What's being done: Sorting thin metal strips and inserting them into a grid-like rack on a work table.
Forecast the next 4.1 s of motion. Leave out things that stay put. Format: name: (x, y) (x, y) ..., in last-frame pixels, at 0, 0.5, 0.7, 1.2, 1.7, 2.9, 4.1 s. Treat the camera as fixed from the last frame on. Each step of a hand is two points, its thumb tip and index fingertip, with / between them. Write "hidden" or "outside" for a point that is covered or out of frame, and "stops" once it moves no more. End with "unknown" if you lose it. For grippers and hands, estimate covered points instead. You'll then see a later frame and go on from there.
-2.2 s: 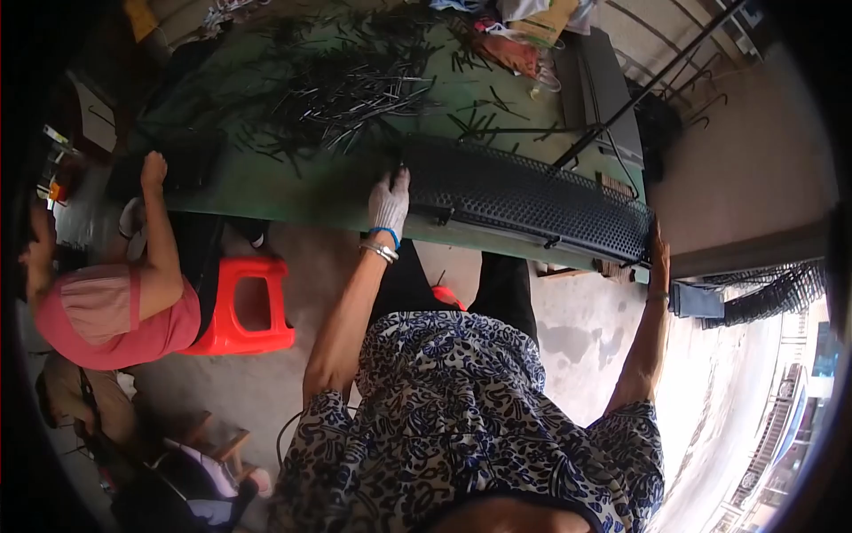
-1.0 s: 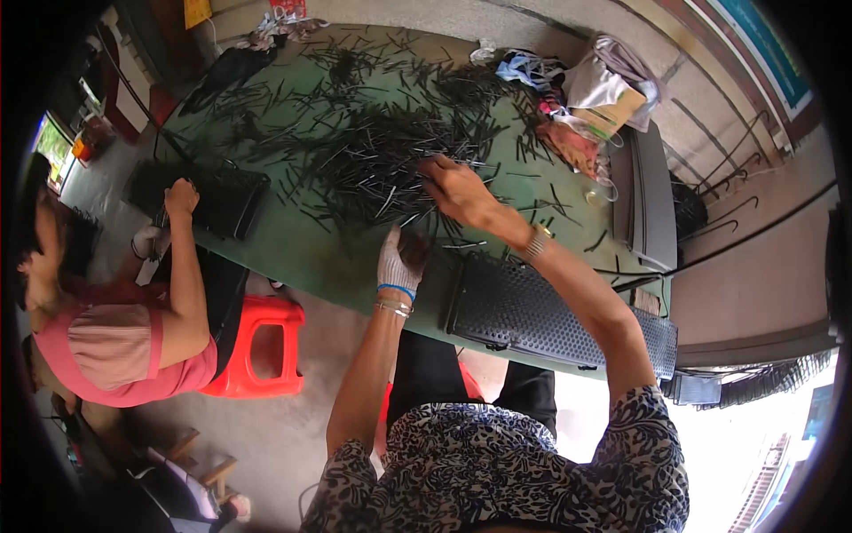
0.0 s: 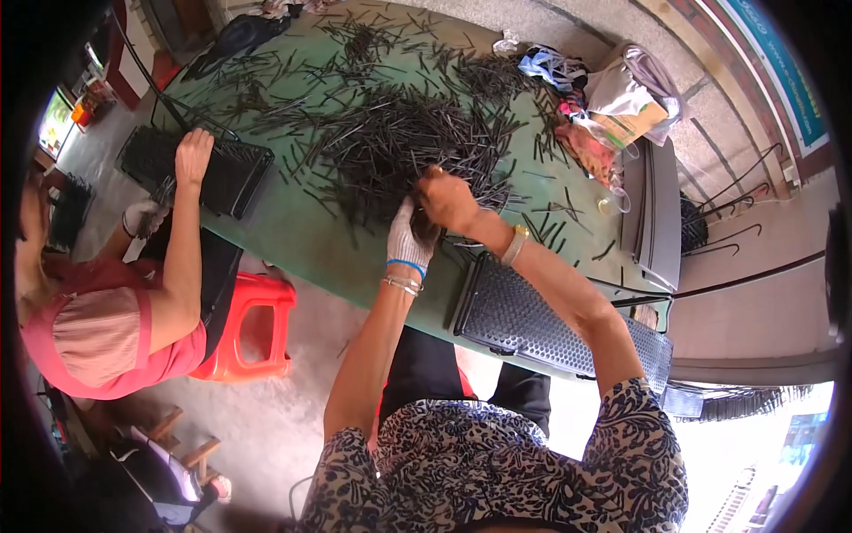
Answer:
bundle of thin black metal strips: (423, 216) (429, 199) (438, 204) (449, 195) (457, 193) (459, 199) (424, 198)
left hand: (404, 196)/(421, 191) (409, 173)/(424, 173) (423, 174)/(436, 171) (435, 164)/(451, 168) (446, 161)/(466, 161) (422, 166)/(435, 172) (418, 197)/(424, 190)
right hand: (420, 195)/(422, 185) (425, 172)/(439, 163) (433, 177)/(441, 166) (445, 197)/(452, 187) (456, 184)/(457, 176) (520, 162)/(515, 171) (406, 198)/(424, 182)

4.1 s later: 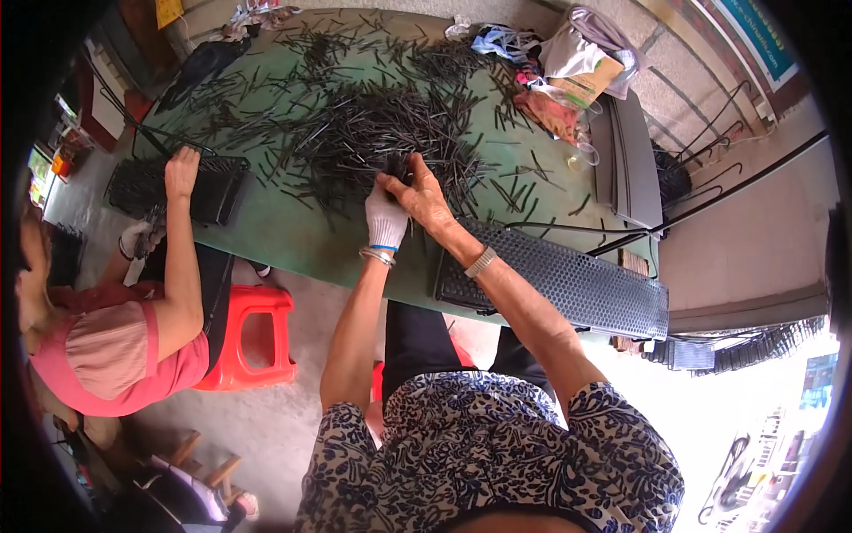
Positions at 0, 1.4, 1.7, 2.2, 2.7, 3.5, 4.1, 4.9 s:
bundle of thin black metal strips: (398, 176) (427, 177) (436, 193) (384, 190) (394, 221) (426, 285) (411, 277) (499, 310)
left hand: (393, 177)/(398, 170) (407, 145)/(412, 151) (422, 160)/(422, 156) (414, 200)/(401, 183) (412, 205)/(411, 204) (439, 271)/(446, 262) (426, 266)/(431, 269) (518, 311)/(521, 299)
right hand: (379, 176)/(395, 161) (464, 171)/(435, 176) (460, 175)/(439, 168) (523, 186)/(522, 181) (493, 203)/(495, 200) (475, 218)/(483, 211) (510, 231)/(512, 220) (549, 265)/(538, 260)

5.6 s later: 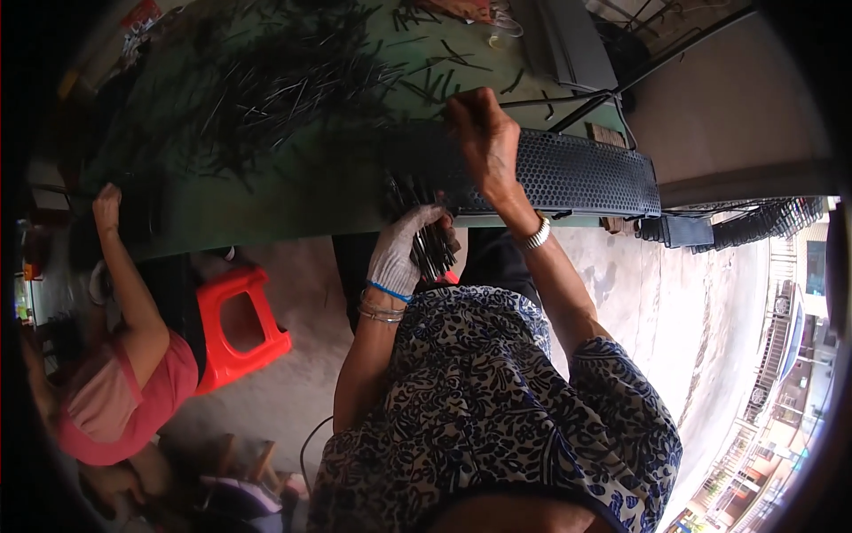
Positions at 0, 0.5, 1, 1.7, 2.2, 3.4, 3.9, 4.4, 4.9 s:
bundle of thin black metal strips: (425, 227) (425, 222) (430, 221) (426, 216) (429, 217) (437, 232) (440, 236) (428, 233) (435, 231)
left hand: (435, 206)/(445, 198) (443, 207)/(450, 201) (450, 209)/(449, 208) (442, 202)/(447, 193) (447, 206)/(455, 209) (463, 223)/(465, 227) (461, 225)/(462, 221) (444, 219)/(452, 220) (449, 219)/(458, 227)
right hand: (454, 105)/(456, 105) (422, 123)/(420, 116) (421, 164)/(421, 153) (436, 101)/(438, 95) (416, 113)/(416, 106) (435, 131)/(433, 123) (456, 142)/(452, 139) (444, 109)/(444, 106) (429, 130)/(437, 121)

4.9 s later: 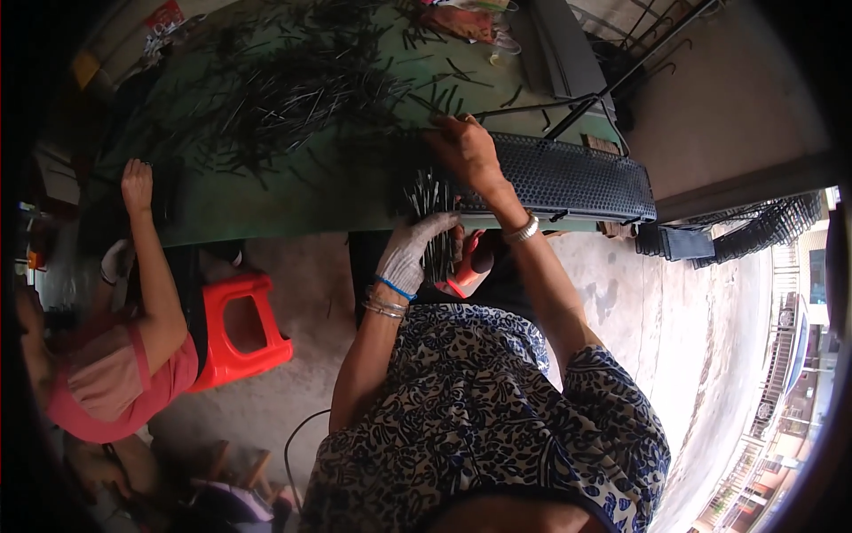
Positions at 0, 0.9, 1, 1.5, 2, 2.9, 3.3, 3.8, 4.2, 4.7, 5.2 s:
bundle of thin black metal strips: (435, 227) (435, 218) (435, 217) (439, 216) (441, 219) (444, 221) (446, 218) stops
left hand: (448, 215)/(456, 223) (449, 209)/(454, 216) (449, 208)/(454, 215) (453, 207)/(460, 214) (458, 208)/(460, 210) (461, 210)/(467, 206) (463, 208)/(470, 200) (457, 212)/(466, 209) (464, 215)/(468, 220) (458, 218)/(472, 221) (465, 210)/(474, 215)
right hand: (430, 137)/(438, 129) (446, 121)/(449, 119) (448, 122)/(451, 119) (451, 123)/(452, 120) (442, 157)/(441, 153) (468, 107)/(470, 109) (455, 122)/(453, 117) (454, 126)/(455, 119) (443, 166)/(441, 156) (478, 111)/(479, 110) (459, 135)/(460, 128)

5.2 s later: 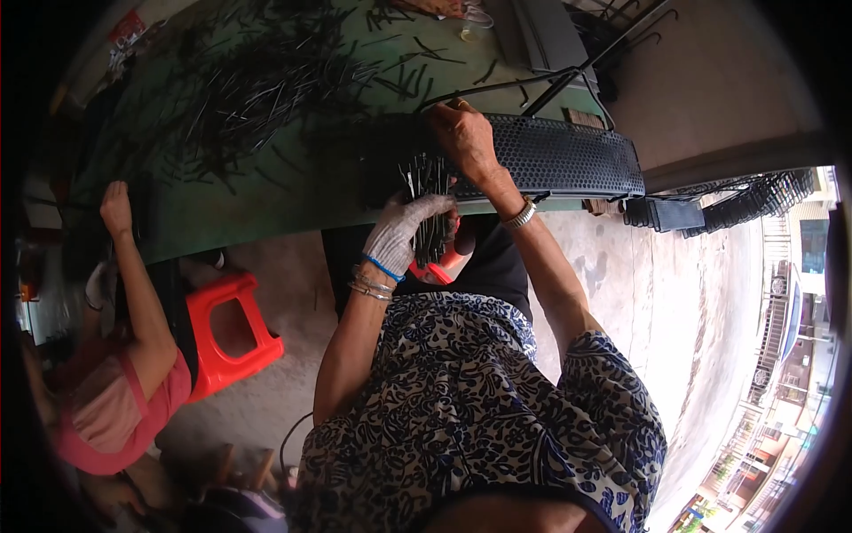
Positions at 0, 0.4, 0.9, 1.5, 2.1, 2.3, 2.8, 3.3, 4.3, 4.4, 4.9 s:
bundle of thin black metal strips: (429, 208) (434, 208) (430, 226) (421, 211) (419, 204) (424, 199) (412, 205) (410, 205) (422, 214) (416, 215) (422, 211)
left hand: (441, 198)/(452, 203) (437, 208)/(451, 203) (425, 198)/(439, 198) (427, 189)/(436, 178) (427, 184)/(437, 178) (434, 184)/(445, 179) (426, 185)/(433, 186) (422, 186)/(428, 190) (436, 200)/(440, 206) (434, 199)/(439, 203) (429, 185)/(437, 183)
right hand: (432, 117)/(433, 109) (441, 165)/(429, 141) (474, 103)/(477, 97) (459, 104)/(459, 100) (441, 117)/(442, 110) (441, 124)/(441, 113) (437, 147)/(433, 147) (439, 140)/(433, 144) (443, 144)/(440, 146) (451, 137)/(447, 139) (472, 94)/(472, 93)

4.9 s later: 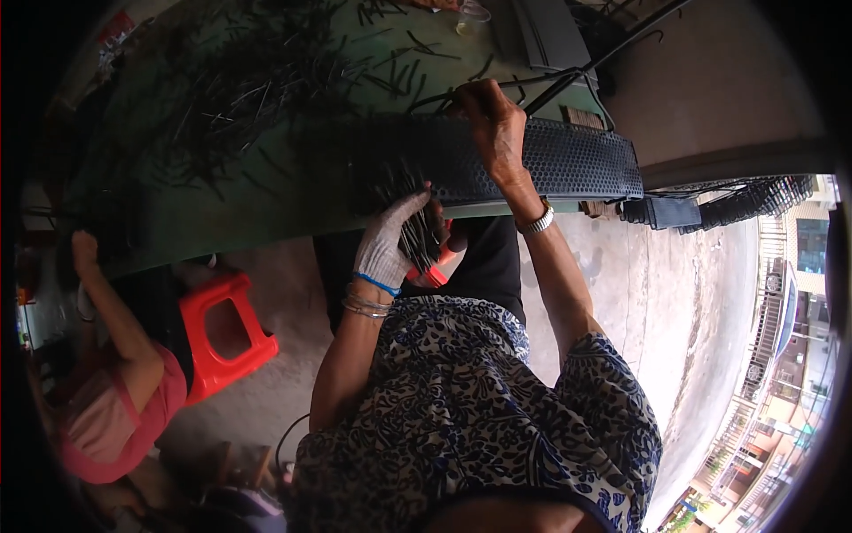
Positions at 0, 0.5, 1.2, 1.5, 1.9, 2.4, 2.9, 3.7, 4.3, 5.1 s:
left hand: (420, 192)/(429, 190) (418, 192)/(426, 190) (418, 191)/(427, 191) (423, 193)/(430, 193) (431, 193)/(438, 194) (438, 194)/(444, 193) (437, 190)/(446, 192) (441, 192)/(448, 191) (424, 180)/(436, 174) (430, 184)/(439, 178)
right hand: (466, 95)/(466, 94) (462, 97)/(463, 95) (442, 117)/(439, 108) (442, 114)/(444, 105) (436, 101)/(442, 99) (430, 99)/(443, 99) (439, 158)/(445, 156) (448, 163)/(446, 162) (471, 99)/(469, 93) (471, 96)/(465, 90)

